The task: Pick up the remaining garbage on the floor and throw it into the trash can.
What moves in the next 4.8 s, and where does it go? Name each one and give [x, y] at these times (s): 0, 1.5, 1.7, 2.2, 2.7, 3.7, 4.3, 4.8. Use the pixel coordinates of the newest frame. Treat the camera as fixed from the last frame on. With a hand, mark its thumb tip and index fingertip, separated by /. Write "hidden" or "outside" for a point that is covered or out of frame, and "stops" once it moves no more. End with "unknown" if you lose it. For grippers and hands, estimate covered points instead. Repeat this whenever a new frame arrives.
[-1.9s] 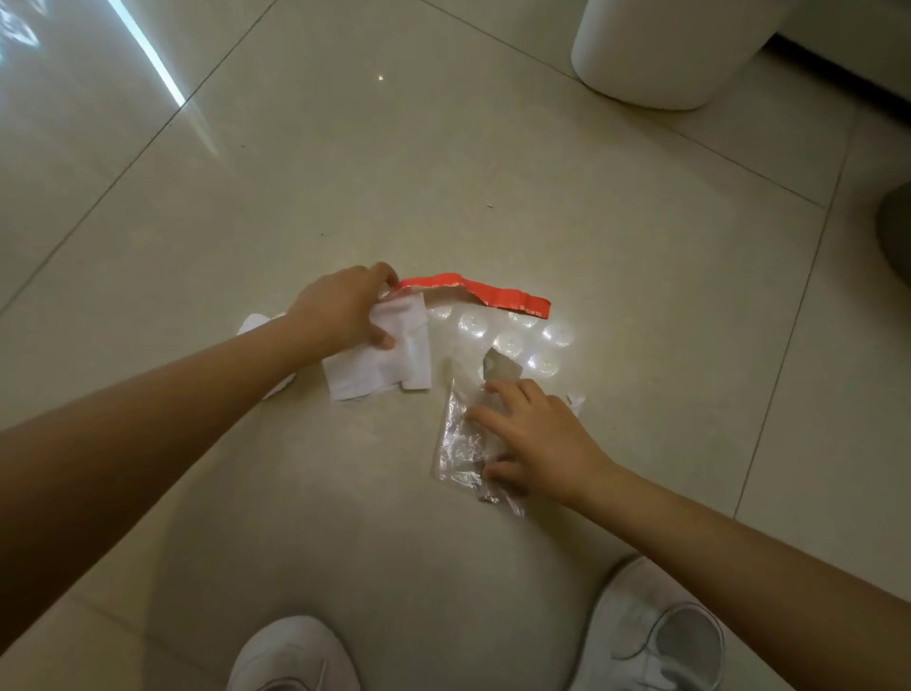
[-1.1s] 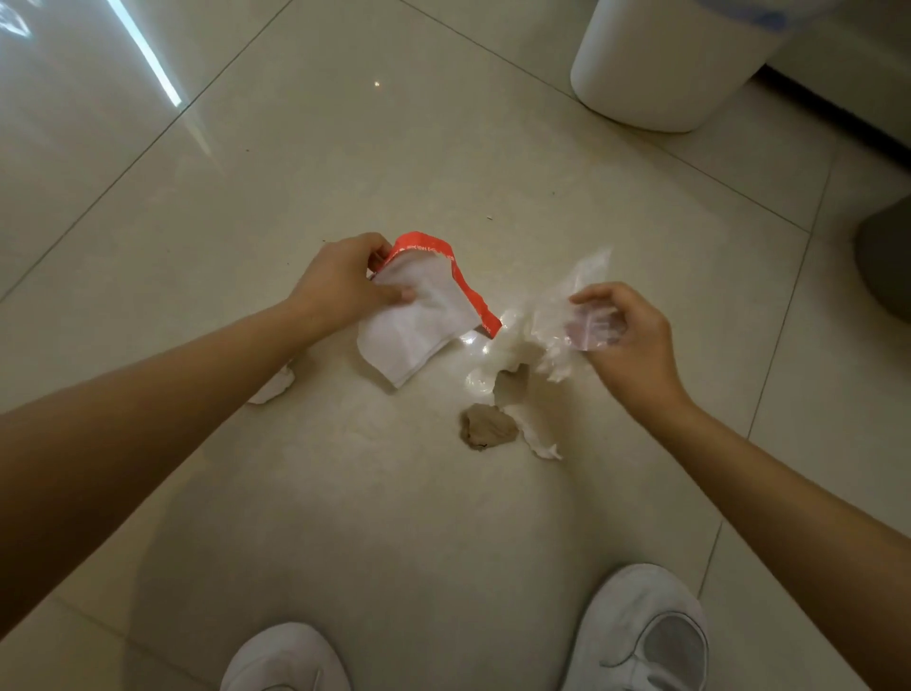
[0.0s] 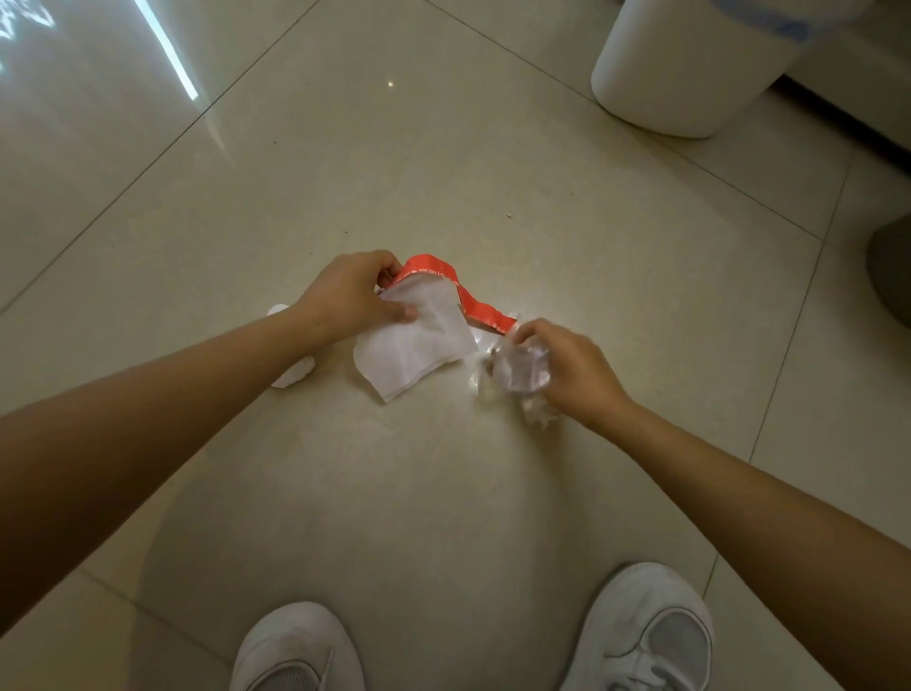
white paper with red strip: [417, 325] [417, 276] [412, 298] [426, 276] [533, 117] outside outside outside
clear plastic wrapper: [521, 370] [493, 389] [486, 397] [521, 341] [682, 113] outside outside outside
left hand: [419, 309]/[406, 281] [397, 252]/[405, 229] [390, 281]/[394, 260] [408, 252]/[417, 227] [519, 62]/[535, 44] outside outside outside
right hand: [524, 391]/[515, 344] [482, 405]/[475, 349] [484, 409]/[473, 363] [512, 312]/[487, 291] [740, 50]/outside outside outside outside

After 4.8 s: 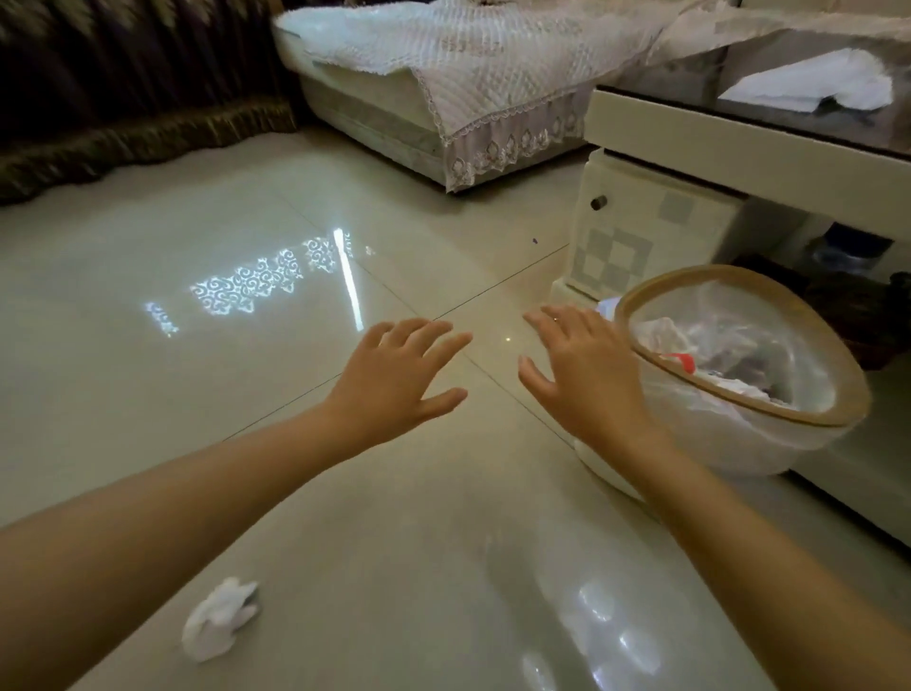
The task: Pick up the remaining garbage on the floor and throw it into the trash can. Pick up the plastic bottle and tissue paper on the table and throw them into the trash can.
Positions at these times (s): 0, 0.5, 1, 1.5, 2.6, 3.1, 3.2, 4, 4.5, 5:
crumpled white tissue: [219, 618] [219, 618] [219, 618] [233, 600] [708, 315] outside stops
white trash can with tan rim: [726, 385] [726, 385] [726, 385] [726, 385] [726, 385] [691, 383] [700, 392] outside outside outside
left hand: [464, 387]/[461, 332] [328, 472]/[345, 413] [222, 615]/[265, 529] [218, 594]/[242, 583] [731, 332]/[663, 256] [763, 392]/[755, 400] [777, 402]/[773, 402] outside outside outside
right hand: [522, 356]/[529, 314] [401, 481]/[405, 420] [268, 589]/[273, 528] [308, 614]/[307, 559] [709, 414]/[732, 369] [740, 405]/[769, 370] [751, 415]/[791, 375] outside outside unknown

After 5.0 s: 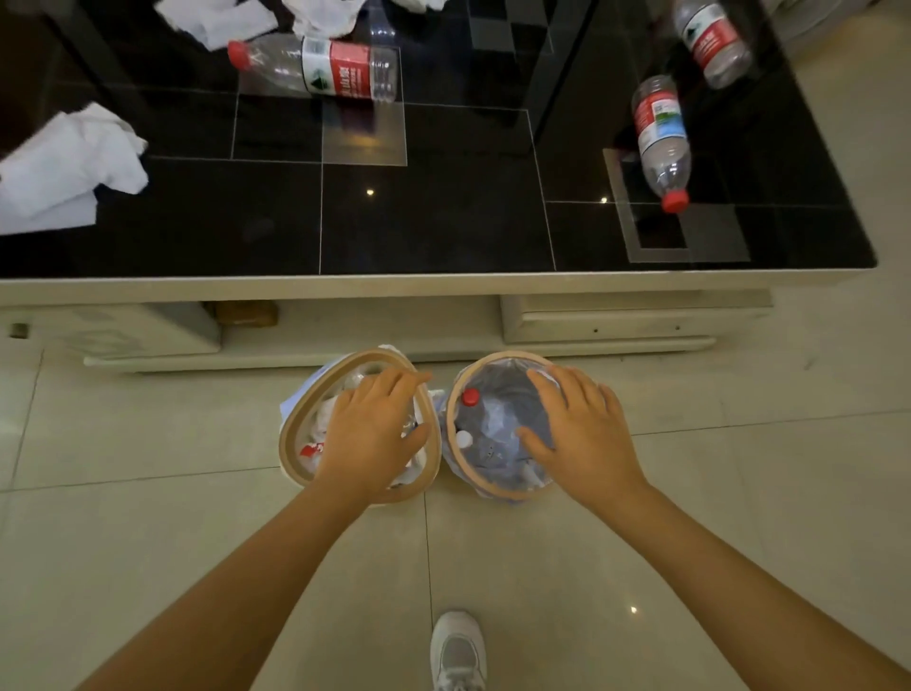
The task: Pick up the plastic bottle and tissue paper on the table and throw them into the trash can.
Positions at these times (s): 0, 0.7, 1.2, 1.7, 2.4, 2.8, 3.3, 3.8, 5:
plastic bottle with red cap: [662, 140] [662, 140] [662, 140] [662, 140] [625, 132] [599, 66] [589, 63] [629, 61] [505, 393]
plastic bottle with red cap: [710, 38] [710, 38] [710, 38] [710, 38] [710, 38] [710, 38] [690, 32] [675, 59] [550, 381]
left hand: [430, 423]/[424, 373] [349, 271]/[357, 214] [484, 158]/[472, 137] [676, 153]/[700, 97] [603, 159]/[618, 116] [613, 69]/[584, 38] [604, 78]/[582, 44] [648, 65]/[602, 35] [520, 410]/[492, 365]
right hand: [523, 428]/[537, 384] [440, 260]/[470, 221] [563, 167]/[581, 137] [720, 134]/[730, 107] [709, 85]/[716, 60] [694, 47]/[712, 7] [680, 51]/[705, 5] [688, 59]/[703, 32] [543, 415]/[563, 359]

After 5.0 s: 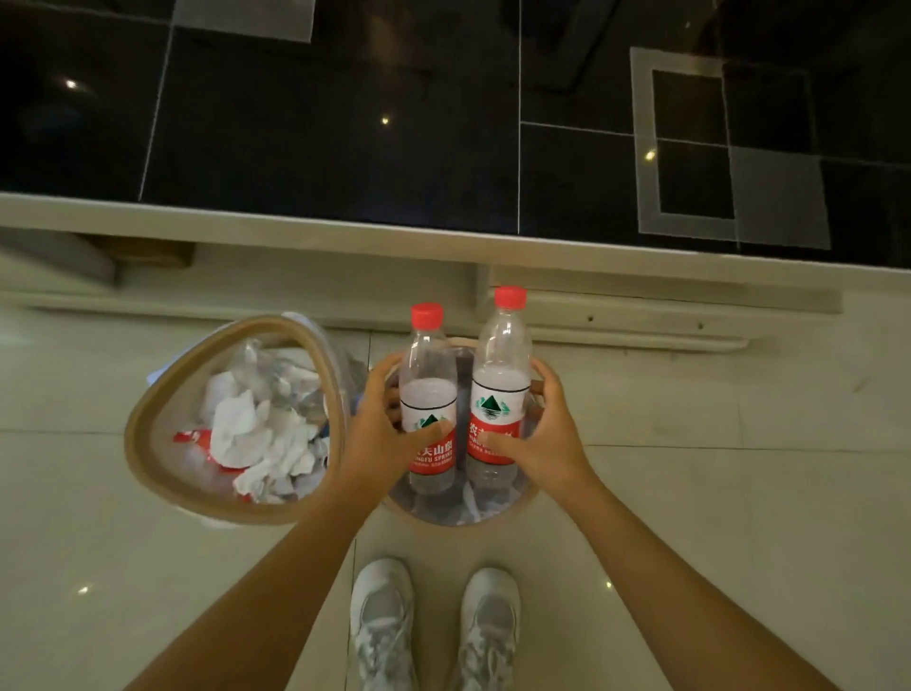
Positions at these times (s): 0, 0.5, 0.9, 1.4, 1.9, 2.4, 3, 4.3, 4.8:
plastic bottle with red cap: [428, 403] [452, 430] stops
plastic bottle with red cap: [498, 392] [486, 411] stops
left hand: [446, 430]/[415, 362] [443, 432]/[411, 379] [430, 367]/[399, 302] [83, 123]/[41, 44] outside outside outside outside outside
right hand: [477, 440]/[522, 363] [486, 437]/[513, 383] [501, 369]/[516, 310] [351, 134]/[332, 64] outside outside outside outside outside

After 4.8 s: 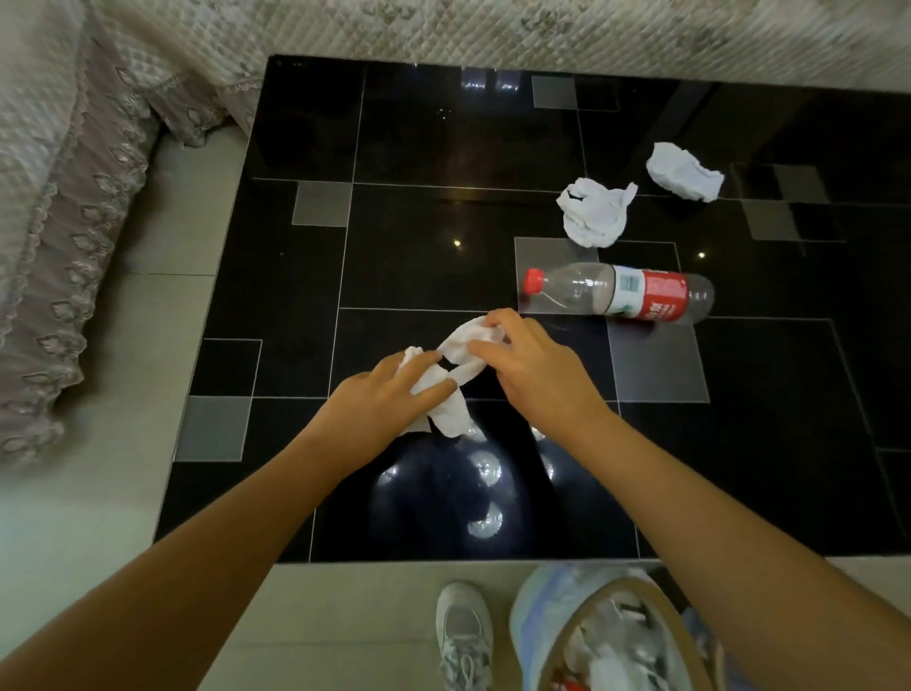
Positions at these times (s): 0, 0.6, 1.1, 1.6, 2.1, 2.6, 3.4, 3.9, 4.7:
plastic bottle with red cap: [622, 292] [622, 292] [622, 292] [622, 292] [622, 292] [622, 292] [622, 292] [625, 290] [720, 314]
large white tissue: [436, 396] [607, 658] outside [593, 666] [584, 688] stops
folded white tissue: [470, 346] [662, 672] outside [625, 687] outside stops
crumpled white tissue: [595, 212] [595, 212] [595, 212] [595, 212] [595, 212] [595, 212] [595, 212] [595, 212] [626, 219]
left hand: [381, 449]/[438, 382] outside/[615, 641] outside outside/[619, 643] outside/[670, 659] [719, 684]/[713, 609] [599, 340]/[610, 273] [621, 284]/[634, 229] [622, 235]/[649, 213]
right hand: [505, 376]/[478, 352] outside outside outside/[616, 658] outside outside/[782, 674] [669, 370]/[689, 316] [637, 306]/[644, 245] [733, 332]/[754, 266]

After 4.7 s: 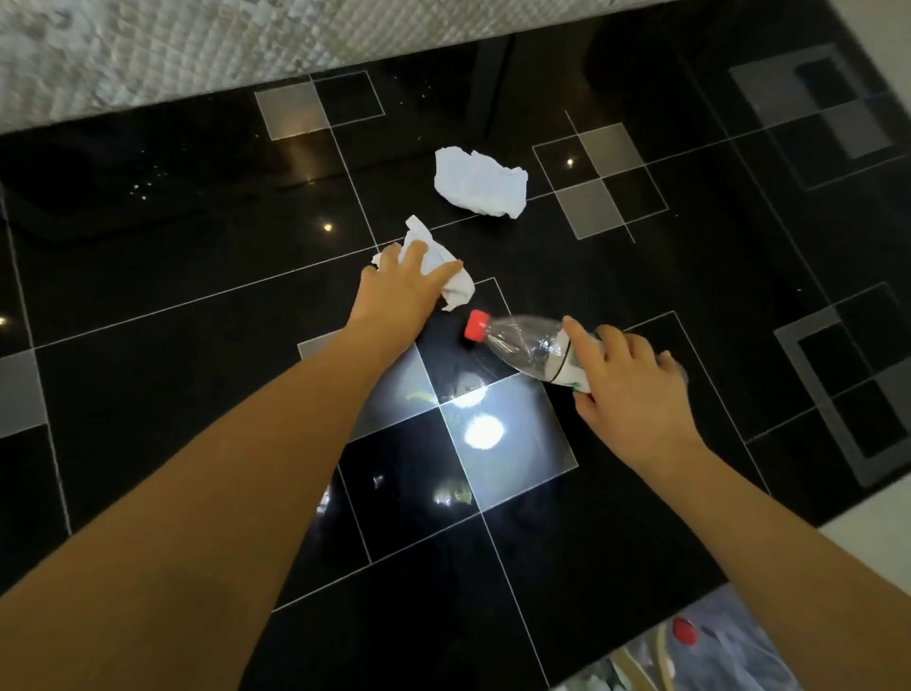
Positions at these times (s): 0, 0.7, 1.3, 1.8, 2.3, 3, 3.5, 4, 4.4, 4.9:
plastic bottle with red cap: [562, 356] [695, 509] [769, 637] [719, 617] stops
crumpled white tissue: [431, 265] [620, 475] [733, 658] [795, 668] [771, 613] [500, 244] [521, 238] [552, 353] [648, 559] outside
small crumpled white tissue: [480, 182] [480, 182] [480, 182] [480, 182] [480, 182] [480, 182] [481, 190] [529, 341] [621, 540] outside
left hand: [430, 293]/[453, 254] [607, 502]/[638, 470] outside/[745, 655] outside/[797, 674] [709, 654]/[769, 611] [468, 262]/[495, 216] [502, 224]/[504, 171] [533, 345]/[536, 327] [625, 537]/[629, 513] outside/[599, 675]
right hand: [576, 389]/[575, 311] [758, 598]/[768, 512] outside outside/[862, 678] outside/[896, 641] [556, 327]/[574, 261] [517, 316]/[533, 263] [581, 390]/[595, 329] [659, 584]/[675, 516] outside

